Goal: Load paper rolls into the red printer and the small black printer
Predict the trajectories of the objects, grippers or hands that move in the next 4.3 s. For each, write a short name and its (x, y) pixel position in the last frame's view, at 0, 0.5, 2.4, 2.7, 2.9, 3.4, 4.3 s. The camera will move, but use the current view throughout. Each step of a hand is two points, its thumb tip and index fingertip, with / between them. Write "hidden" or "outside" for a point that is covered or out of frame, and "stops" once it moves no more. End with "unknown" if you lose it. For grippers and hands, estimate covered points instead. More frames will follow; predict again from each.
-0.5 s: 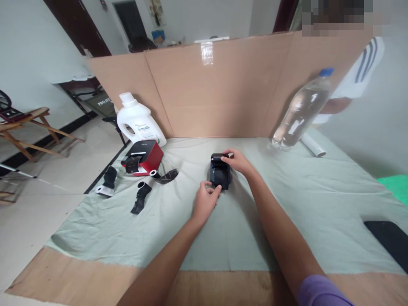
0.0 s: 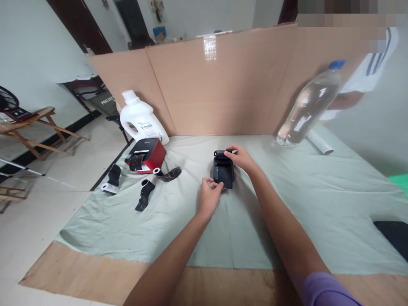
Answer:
small black printer: (223, 170) (222, 175) (312, 153) (313, 152) (312, 154) (298, 159) (298, 159)
paper roll with loose black strip: (164, 173) (164, 173) (164, 173) (164, 173) (164, 173) (156, 178) (102, 204)
left hand: (221, 182)/(213, 182) (222, 190)/(218, 187) (306, 150)/(301, 154) (303, 150)/(301, 153) (286, 157)/(282, 153) (160, 171)/(155, 169) (105, 204)/(99, 197)
right hand: (225, 153)/(225, 151) (226, 163)/(224, 157) (300, 158)/(320, 149) (298, 158)/(318, 150) (299, 159)/(323, 149) (238, 180)/(238, 168) (242, 179)/(243, 168)

